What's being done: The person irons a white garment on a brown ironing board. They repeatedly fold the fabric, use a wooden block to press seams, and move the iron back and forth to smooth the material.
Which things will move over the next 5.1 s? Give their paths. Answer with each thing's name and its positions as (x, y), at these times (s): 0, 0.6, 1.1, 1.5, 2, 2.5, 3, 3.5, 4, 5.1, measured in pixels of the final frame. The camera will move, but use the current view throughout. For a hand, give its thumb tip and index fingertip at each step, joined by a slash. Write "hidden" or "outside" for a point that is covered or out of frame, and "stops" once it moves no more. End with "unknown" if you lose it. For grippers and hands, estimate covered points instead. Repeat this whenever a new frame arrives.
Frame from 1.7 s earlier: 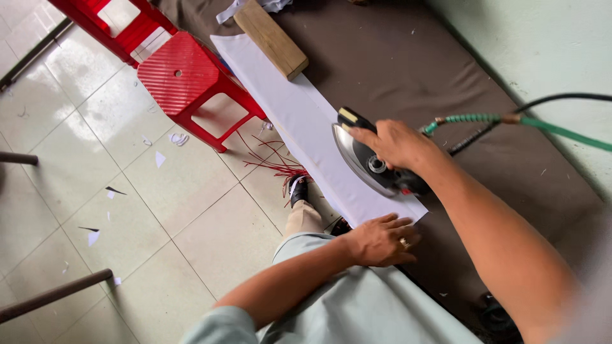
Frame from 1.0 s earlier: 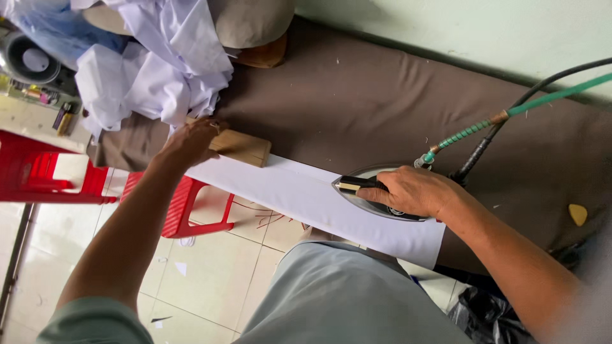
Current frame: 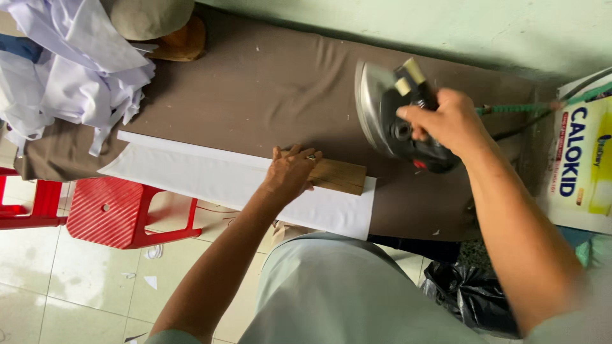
steam iron with black handle: (406, 117) (432, 96) (428, 100) stops
wooden block: (323, 172) (355, 180) (235, 100) stops
long white fabric piece: (244, 183) (244, 183) (244, 183) (243, 180) (245, 181) (242, 182) (238, 187) (238, 185) (238, 185) (249, 195)
left hand: (311, 188)/(317, 163) (337, 188)/(346, 160) (245, 117)/(253, 113) (318, 174)/(319, 166) (316, 176)/(317, 174) (314, 191)/(317, 187) (324, 222)/(317, 188) (328, 225)/(322, 188) (341, 216)/(336, 188) (145, 165)/(121, 164)
right hand: (396, 116)/(409, 118) (430, 145)/(445, 145) (361, 184)/(361, 169) (362, 183)/(363, 174) (359, 184)/(361, 180) (359, 189)/(356, 192) (354, 201)/(350, 190) (323, 221)/(339, 191) (341, 223)/(355, 192) (359, 197)/(363, 194)

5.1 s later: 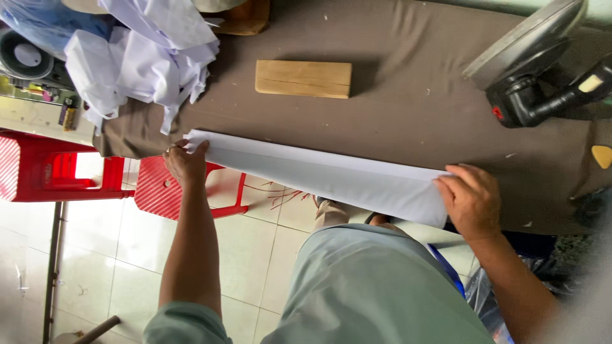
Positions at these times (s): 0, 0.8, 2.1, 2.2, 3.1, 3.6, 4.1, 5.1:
long white fabric piece: (316, 177) (304, 170) (289, 157) stops
left hand: (207, 144)/(185, 143) (199, 134)/(191, 130) (309, 169)/(287, 143) (331, 182)/(318, 152) (377, 179)/(370, 149) (400, 185)/(405, 160) (407, 192)/(405, 161) (416, 198)/(417, 164)
right hand: (435, 182)/(439, 178) (438, 179)/(449, 180) (434, 215)/(455, 180) (414, 216)/(429, 178) (392, 199)/(405, 159) (409, 198)/(421, 159) (416, 201)/(425, 162) (425, 199)/(428, 163)

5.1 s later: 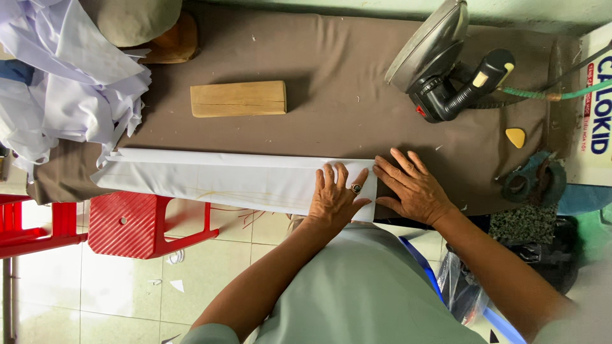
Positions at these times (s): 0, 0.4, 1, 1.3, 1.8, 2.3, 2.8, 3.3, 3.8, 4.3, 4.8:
steam iron with black handle: (443, 71) (443, 71) (436, 164) (428, 189) (407, 173) (376, 164) (361, 159) (359, 159) (386, 162) (405, 161) (414, 160)
left hand: (367, 201)/(363, 170) (368, 201)/(365, 169) (369, 198)/(363, 167) (369, 197)/(364, 166) (354, 197)/(340, 170) (334, 189)/(312, 161) (308, 171)/(297, 164) (310, 168)/(298, 168) (325, 170)/(299, 167) stops
right hand: (373, 202)/(371, 167) (396, 172)/(409, 145) (440, 134)/(444, 156) (415, 192)/(448, 191) (391, 174)/(408, 166) (358, 167)/(380, 158) (342, 165)/(369, 154) (338, 164)/(365, 154) (368, 164)/(395, 155) (392, 168)/(421, 156) (401, 168)/(433, 156)

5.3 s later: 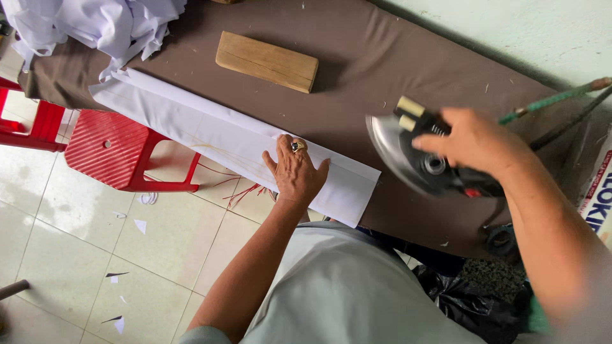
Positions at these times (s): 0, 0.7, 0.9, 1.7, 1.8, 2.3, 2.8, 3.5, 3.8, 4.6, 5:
steam iron with black handle: (428, 153) (431, 66) stops
wooden block: (267, 62) (267, 62) (266, 61) (377, 177) (380, 175) (421, 172) (439, 178) (439, 178) (434, 175) (267, 133) (267, 133)
left hand: (328, 163)/(304, 149) (328, 165)/(305, 151) (328, 165)/(306, 153) (329, 158)/(307, 157) (325, 158)/(306, 158) (355, 213)/(356, 174) (362, 209)/(364, 176) (358, 191)/(367, 173) (364, 196)/(365, 172) (351, 202)/(359, 177) (334, 187)/(352, 167)
right hand: (419, 144)/(434, 142) (309, 101)/(309, 78) (259, 83)/(249, 42) (367, 194)/(360, 170) (368, 190)/(362, 166) (403, 185)/(412, 158) (364, 202)/(367, 176) (363, 198)/(369, 172) (414, 189)/(442, 162) (365, 198)/(364, 177) (365, 205)/(365, 179)

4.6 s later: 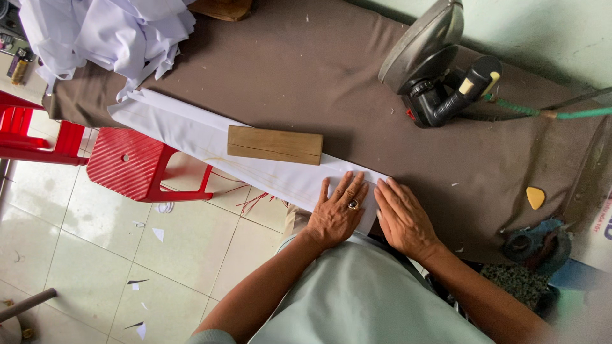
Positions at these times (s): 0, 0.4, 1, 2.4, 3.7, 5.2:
steam iron with black handle: (433, 73) (433, 73) (433, 73) (325, 170) (388, 172) (462, 110)
wooden block: (274, 145) (274, 145) (274, 145) (274, 145) (235, 125) (369, 181)
left hand: (361, 211)/(367, 186) (343, 197)/(360, 177) (328, 187)/(327, 166) (422, 227)/(404, 187) (252, 142)/(244, 121) (377, 198)/(399, 170)
right hand: (374, 208)/(372, 187) (374, 214)/(373, 188) (374, 216)/(374, 188) (295, 182)/(321, 162) (366, 160)/(394, 158) (464, 149)/(474, 153)

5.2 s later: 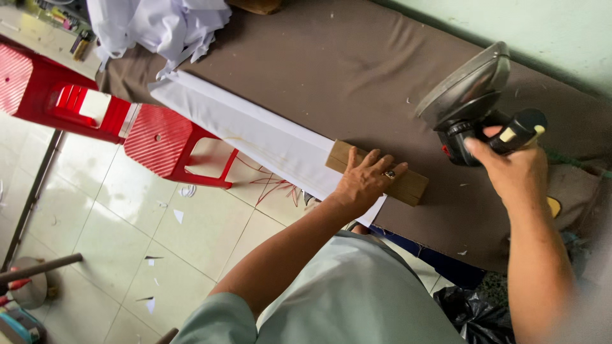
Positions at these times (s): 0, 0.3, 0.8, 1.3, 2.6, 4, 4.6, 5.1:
steam iron with black handle: (478, 110) (481, 127) stops
wooden block: (377, 173) (378, 178) (375, 174) (365, 103) (365, 103) (365, 103) (362, 103) (445, 205)
long white fabric piece: (268, 141) (268, 141) (268, 141) (268, 141) (272, 143) (308, 165) stops
left hand: (382, 189)/(407, 164) (385, 195)/(403, 175) (291, 177)/(298, 143) (215, 121)/(215, 100) (203, 104)/(193, 84) (233, 120)/(223, 95) (290, 162)/(301, 148) (350, 211)/(371, 185)
right hand: (473, 145)/(484, 151) (411, 178)/(410, 167) (348, 180)/(363, 151) (285, 165)/(304, 137) (386, 185)/(399, 180) (420, 205)/(464, 202) (341, 119)/(365, 80) (419, 212)/(439, 175)

